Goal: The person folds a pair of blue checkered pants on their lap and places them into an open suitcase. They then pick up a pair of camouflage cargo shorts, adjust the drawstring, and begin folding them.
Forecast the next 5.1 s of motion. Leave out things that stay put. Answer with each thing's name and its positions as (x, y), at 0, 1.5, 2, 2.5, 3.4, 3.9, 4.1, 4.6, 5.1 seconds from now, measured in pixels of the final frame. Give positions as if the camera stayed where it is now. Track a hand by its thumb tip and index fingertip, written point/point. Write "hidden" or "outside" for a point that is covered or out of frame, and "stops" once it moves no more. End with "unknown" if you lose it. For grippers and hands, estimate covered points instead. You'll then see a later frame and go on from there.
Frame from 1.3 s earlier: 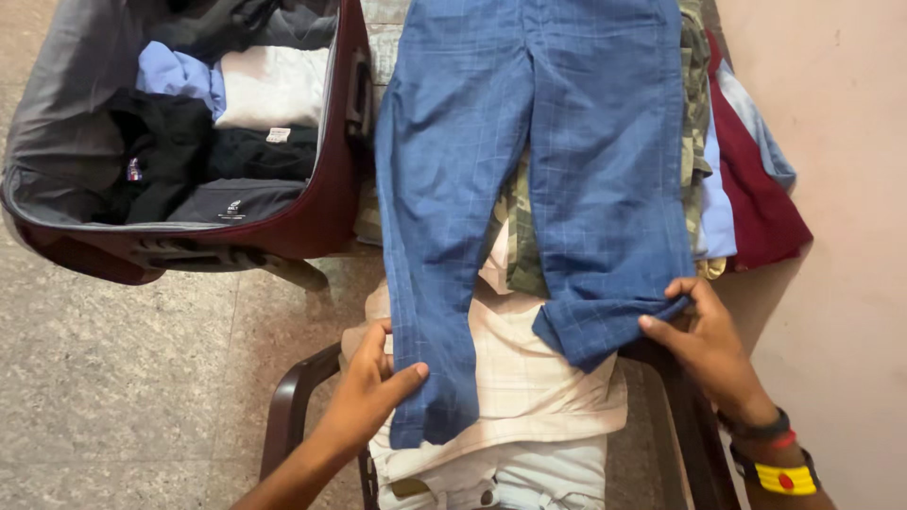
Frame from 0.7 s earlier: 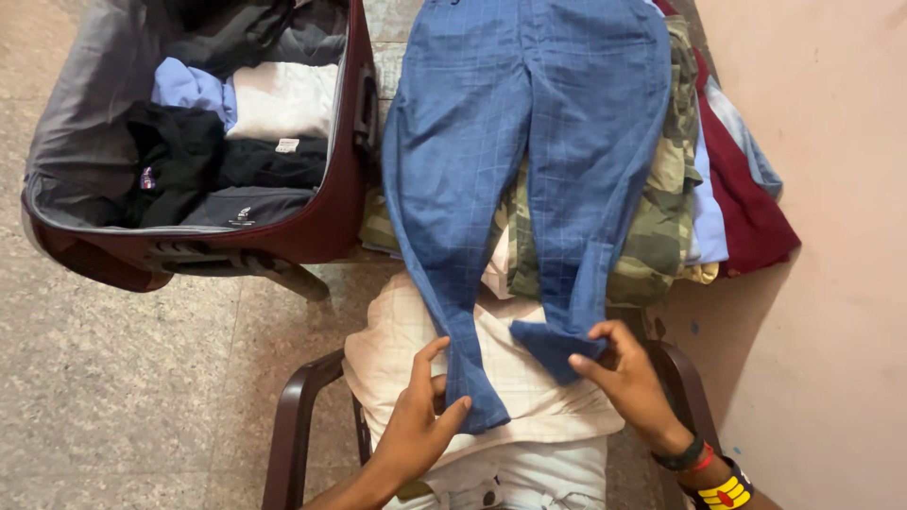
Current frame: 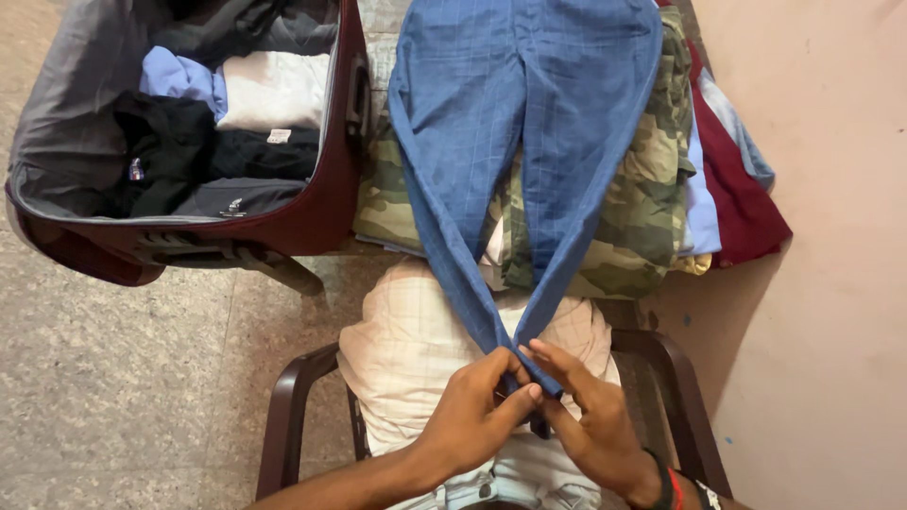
blue checkered pants: (524, 125) (528, 156) (556, 195) (592, 199) (584, 140) (516, 160) stops
left hand: (534, 389)/(523, 391) (463, 136)/(426, 119) (585, 51)/(573, 41) (569, 80)/(558, 75) (439, 12)/(435, 28) (489, 315)/(477, 295) (490, 309)/(475, 297) (511, 330)/(515, 334) (512, 351)/(514, 350)
right hand: (535, 392)/(536, 341) (610, 466)/(595, 460) unknown

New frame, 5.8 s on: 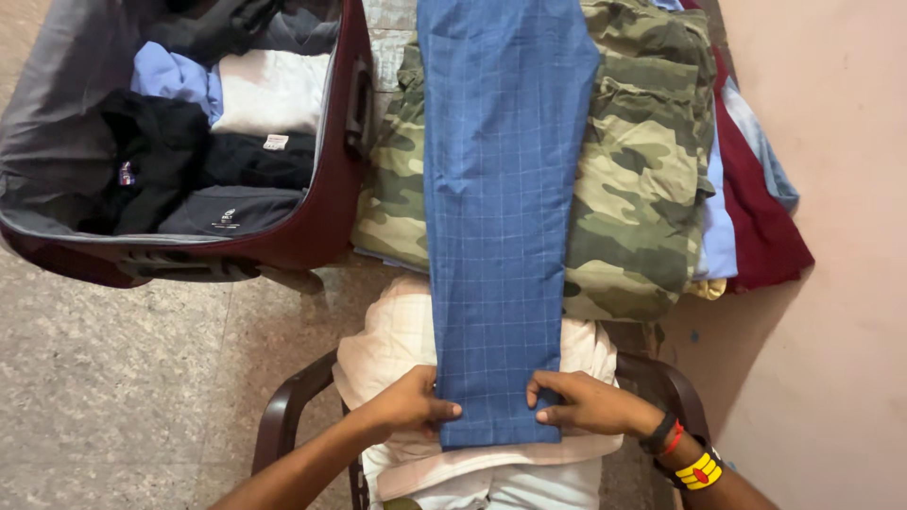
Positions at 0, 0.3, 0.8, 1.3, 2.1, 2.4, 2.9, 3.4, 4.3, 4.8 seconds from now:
blue checkered pants: (502, 170) (502, 172) (505, 173) (503, 143) (506, 155) (506, 137) (510, 138) (502, 146) (496, 150) (501, 164)
left hand: (458, 411)/(460, 398) (456, 421)/(455, 380) (453, 418)/(457, 342) (438, 202)/(445, 200) (460, 285)/(480, 257) (448, 267)/(453, 247) (455, 256)/(455, 242) (452, 269)/(446, 263) (431, 251)/(433, 252) (444, 242)/(444, 253)
right hand: (537, 420)/(535, 405) (543, 422)/(542, 411) (561, 415)/(555, 414) (573, 207)/(558, 206) (552, 293)/(528, 265) (563, 285)/(554, 257) (570, 273)/(567, 264) (567, 285)/(568, 285) (542, 298)/(554, 279) (572, 281)/(571, 275)

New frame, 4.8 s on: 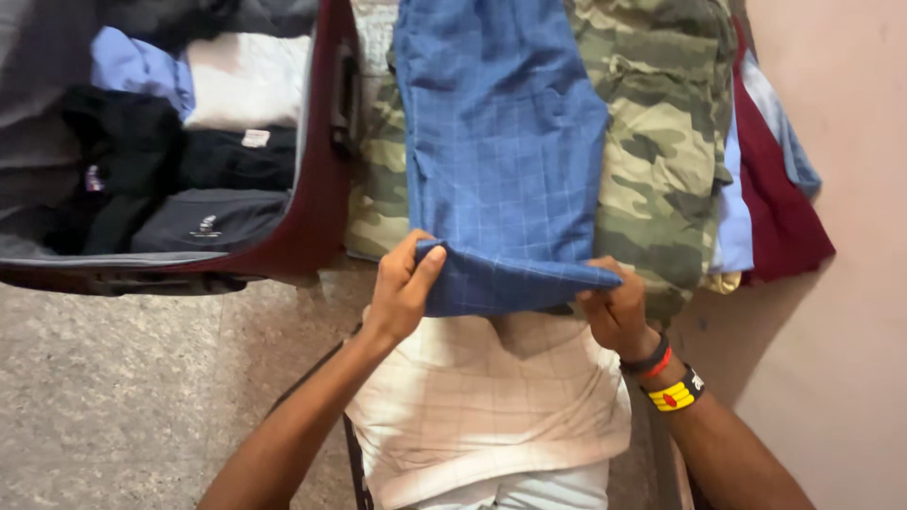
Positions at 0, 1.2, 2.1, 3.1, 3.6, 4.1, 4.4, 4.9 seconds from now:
blue checkered pants: (502, 156) (499, 172) (502, 155) (493, 165) (487, 163) stops
left hand: (438, 249)/(439, 259) (461, 270)/(438, 217) (442, 267)/(443, 240) (439, 239)/(424, 210) (440, 245)/(404, 187) (436, 251)/(397, 205) (480, 297)/(486, 239) (432, 281)/(465, 233)
right hand: (582, 285)/(580, 278) (547, 259)/(563, 223) (554, 278)/(557, 238) (583, 235)/(572, 236) (574, 217)/(575, 200) (551, 223)/(576, 189) (502, 267)/(506, 214) (510, 278)/(514, 211)

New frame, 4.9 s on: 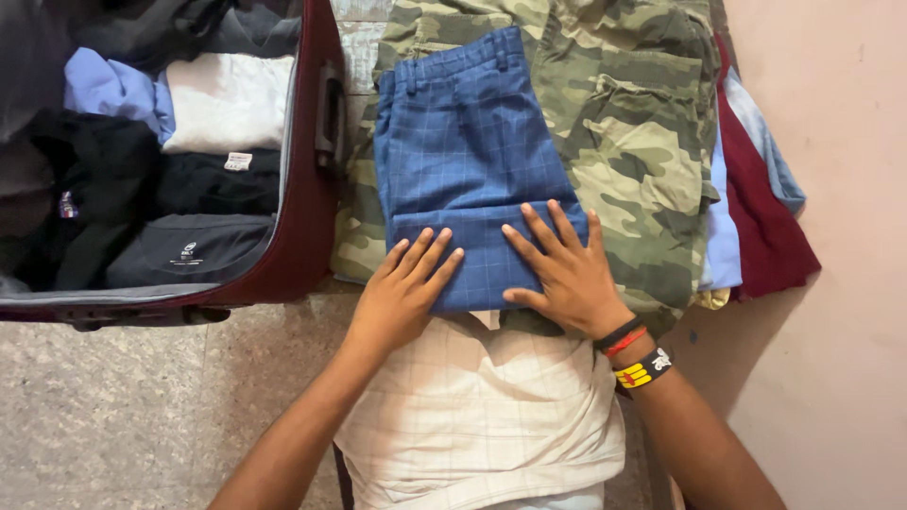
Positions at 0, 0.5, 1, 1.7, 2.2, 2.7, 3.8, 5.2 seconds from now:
blue checkered pants: (473, 176) (467, 159) (471, 155) (484, 241) (487, 246) (486, 231) (477, 235) (480, 237)
left hand: (423, 299)/(457, 251) (410, 279)/(412, 246) (414, 255)/(400, 230) (417, 326)/(397, 306) (402, 230)/(388, 231) (431, 206)/(393, 160) (453, 258)/(428, 195) (392, 250)/(396, 239)
right hand: (503, 296)/(506, 228) (557, 278)/(546, 236) (565, 249)/(576, 234) (598, 314)/(611, 299) (575, 227)/(583, 218) (551, 185)/(581, 155) (498, 243)/(500, 187) (483, 272)/(485, 221)

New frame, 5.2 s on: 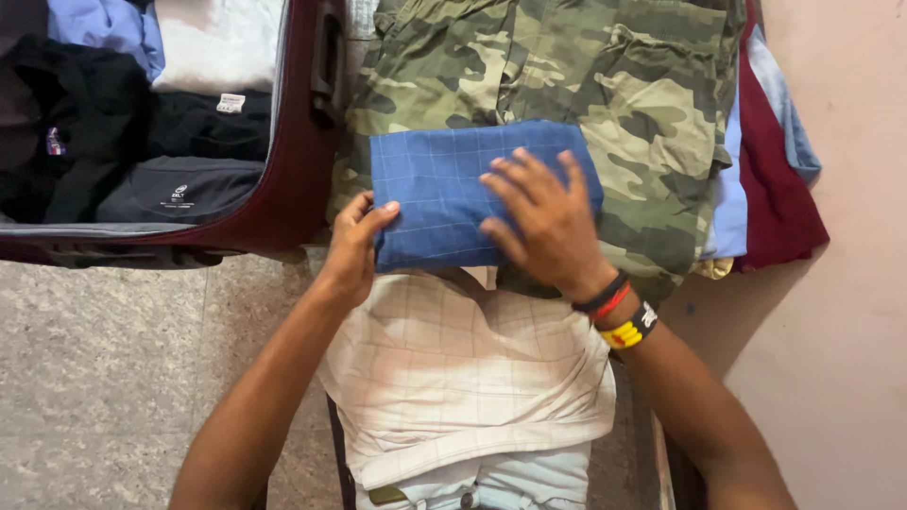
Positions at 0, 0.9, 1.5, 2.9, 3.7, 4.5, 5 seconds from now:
blue checkered pants: (482, 195) (509, 170) (510, 172) (507, 175) (509, 176) (507, 175) (516, 177)
left hand: (393, 208)/(397, 198) (528, 223)/(519, 176) (501, 262)/(499, 205) (499, 263)/(487, 210) (496, 262)/(490, 204) (416, 263)/(406, 217) (448, 256)/(426, 210)
right hand: (484, 231)/(487, 178) (584, 143)/(557, 134) (485, 197)/(480, 146) (497, 184)/(491, 136) (497, 179)/(491, 132) (501, 176)/(496, 128) (523, 158)/(545, 91)

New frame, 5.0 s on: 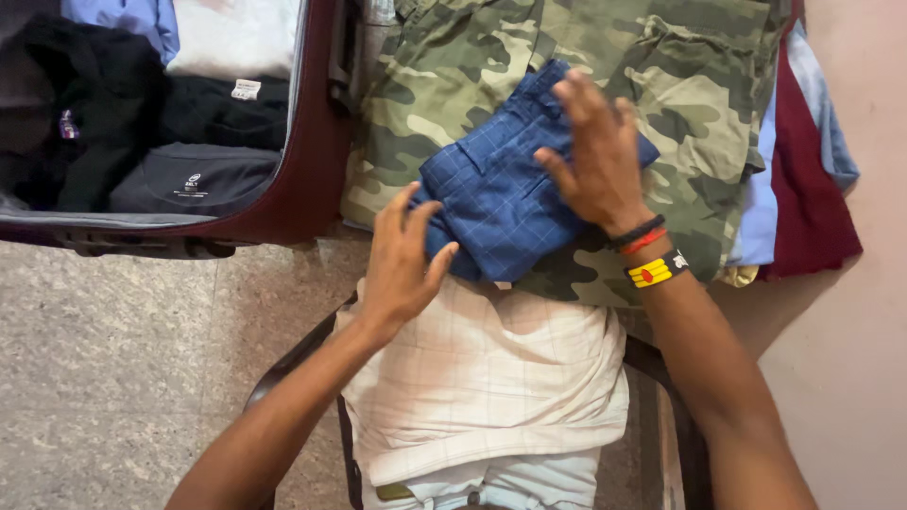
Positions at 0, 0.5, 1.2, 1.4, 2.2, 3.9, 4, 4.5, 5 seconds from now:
blue checkered pants: (527, 173) (521, 174) (538, 205) (525, 213) (516, 215) (149, 138) (174, 148) (225, 166) (230, 157)
left hand: (453, 250)/(433, 203) (446, 244)/(425, 228) (452, 232)/(440, 202) (419, 218)/(417, 193) (444, 250)/(422, 214) unknown
right hand: (536, 153)/(563, 84) (598, 124)/(617, 101) (622, 169)/(617, 173) (615, 188)/(607, 179) (605, 190)/(599, 181) (247, 86)/(264, 42) (267, 108)/(281, 62) (328, 144)/(339, 110) (314, 215)/(296, 169)

